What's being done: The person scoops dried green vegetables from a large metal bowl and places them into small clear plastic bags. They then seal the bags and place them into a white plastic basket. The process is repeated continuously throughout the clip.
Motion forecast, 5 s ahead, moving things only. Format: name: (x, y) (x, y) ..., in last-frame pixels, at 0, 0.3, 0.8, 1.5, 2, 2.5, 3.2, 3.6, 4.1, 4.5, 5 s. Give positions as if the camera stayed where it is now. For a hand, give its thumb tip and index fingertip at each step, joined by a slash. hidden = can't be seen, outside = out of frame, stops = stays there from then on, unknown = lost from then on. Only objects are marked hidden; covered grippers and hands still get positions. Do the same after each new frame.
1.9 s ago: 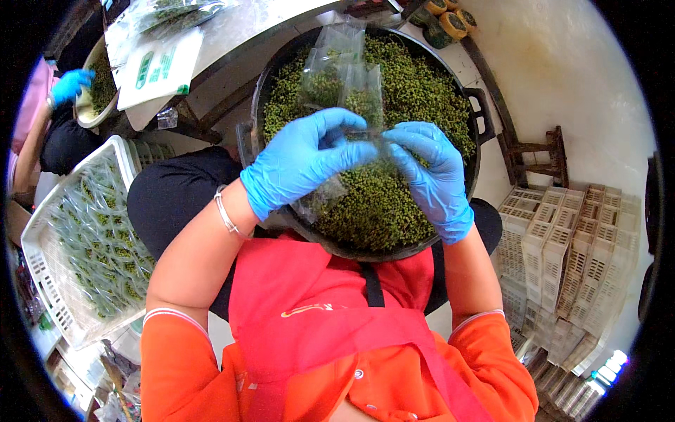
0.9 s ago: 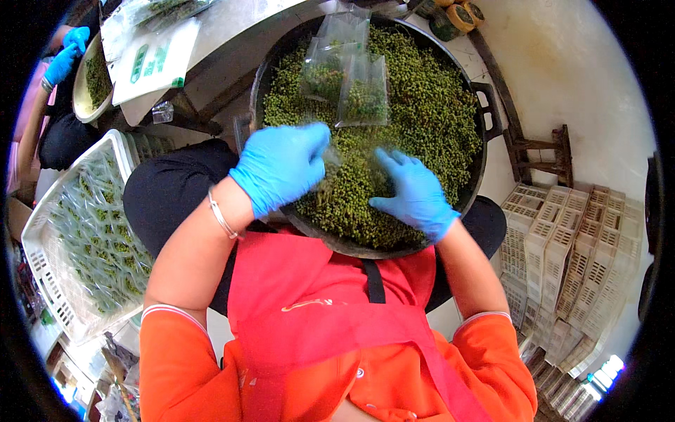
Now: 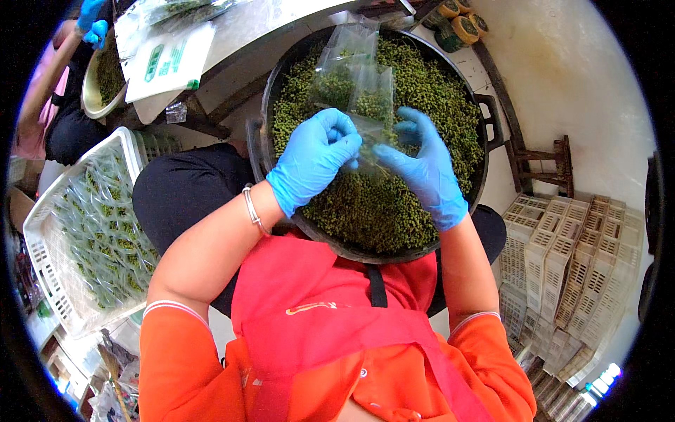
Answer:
small clear plastic bag: (371, 142) (387, 151) (371, 138) (362, 139) (355, 116) (304, 97) (309, 91) stops
small clear plastic bag: hidden hidden hidden hidden hidden hidden (345, 112) (346, 154) (364, 156) (368, 153) (345, 135)
left hand: (359, 141)/(355, 140) (375, 171)/(375, 137) (357, 166)/(369, 134) (358, 164)/(364, 133) (341, 131)/(327, 93) (203, 45)/(195, 56) (332, 110)/(335, 101) (336, 135)/(325, 134) (350, 149)/(346, 147) (356, 148)/(351, 141) (337, 121)/(335, 125)
right hand: (380, 149)/(390, 129) (376, 151)/(380, 143) (409, 136)/(408, 121) (388, 156)/(374, 137) (364, 135)/(352, 130) (351, 121)/(345, 92) (328, 203)/(325, 159) (359, 188)/(360, 148) (372, 174)/(374, 147) (366, 169)/(380, 126) (362, 196)/(373, 145)

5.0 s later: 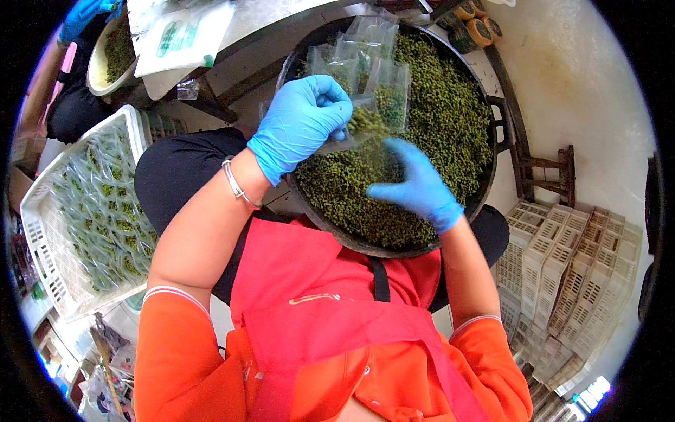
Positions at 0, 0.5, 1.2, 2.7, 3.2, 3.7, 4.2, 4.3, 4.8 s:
small clear plastic bag: (359, 124) (372, 154) (391, 137) (383, 119) (350, 96) stops
small clear plastic bag: hidden hidden hidden hidden hidden (342, 81) (324, 97) (309, 101) (363, 163)
left hand: (354, 109)/(351, 114) (361, 144)/(355, 143) (387, 154)/(387, 146) (359, 118)/(351, 69) (217, 21)/(206, 32) (339, 103)/(330, 81) (322, 80)/(330, 69) (309, 81)/(316, 76) (359, 153)/(354, 149)
right hand: (371, 187)/(385, 137) (384, 187)/(386, 172) (388, 150)/(387, 129) (380, 138)/(371, 125) (334, 181)/(332, 155) (375, 173)/(379, 143) (357, 209)/(353, 177) (373, 206)/(366, 174) (380, 193)/(378, 168)

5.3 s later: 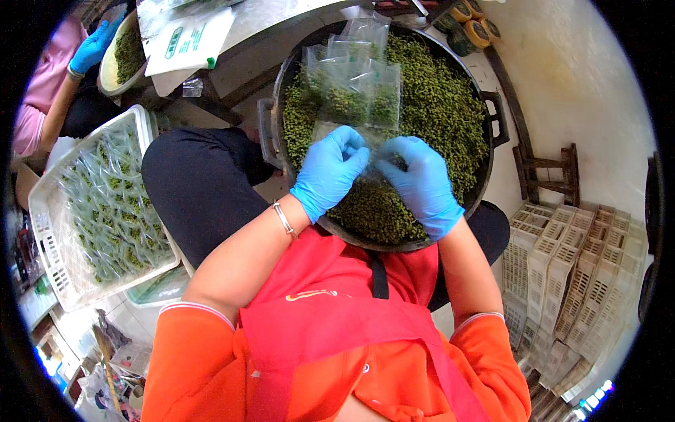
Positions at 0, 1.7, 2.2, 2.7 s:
small clear plastic bag: (369, 151) (378, 152) (387, 143) (376, 138)
left hand: (366, 153)/(361, 150) (364, 157)/(361, 154) (386, 174)/(383, 142) (367, 164)/(375, 145)
right hand: (381, 168)/(384, 150) (381, 164)/(398, 137) (393, 155)/(393, 146) (422, 165)/(417, 130)

